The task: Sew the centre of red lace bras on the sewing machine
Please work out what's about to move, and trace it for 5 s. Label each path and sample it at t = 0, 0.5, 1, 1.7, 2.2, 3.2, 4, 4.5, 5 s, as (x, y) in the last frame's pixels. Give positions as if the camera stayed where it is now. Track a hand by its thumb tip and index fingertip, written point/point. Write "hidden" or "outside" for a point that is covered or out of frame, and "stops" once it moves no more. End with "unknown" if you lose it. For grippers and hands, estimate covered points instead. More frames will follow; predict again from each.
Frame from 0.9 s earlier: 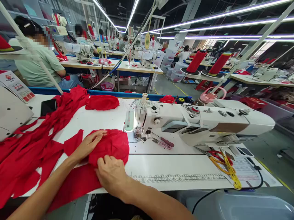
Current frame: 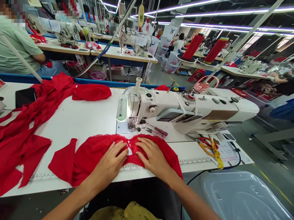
left hand: (126, 156)/(130, 151) (123, 156)/(131, 148) (121, 155)/(131, 146) (121, 156)/(132, 147) (121, 156)/(131, 148) (122, 153)/(135, 152) stops
right hand: (137, 151)/(133, 144) (134, 149)/(128, 142) (133, 153)/(130, 142) (132, 137)/(133, 141) (131, 136)/(133, 141) (138, 145)/(131, 144) (132, 143)/(131, 143) (132, 143)/(131, 145) (140, 141)/(133, 140)

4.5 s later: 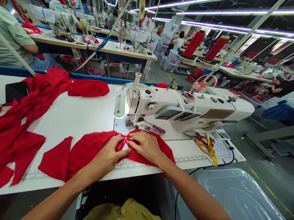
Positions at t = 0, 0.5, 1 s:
left hand: (119, 150)/(132, 151) (119, 150)/(129, 148) (123, 149)/(131, 145)
right hand: (130, 140)/(129, 141) (138, 138)/(131, 137) (133, 144)/(128, 142)

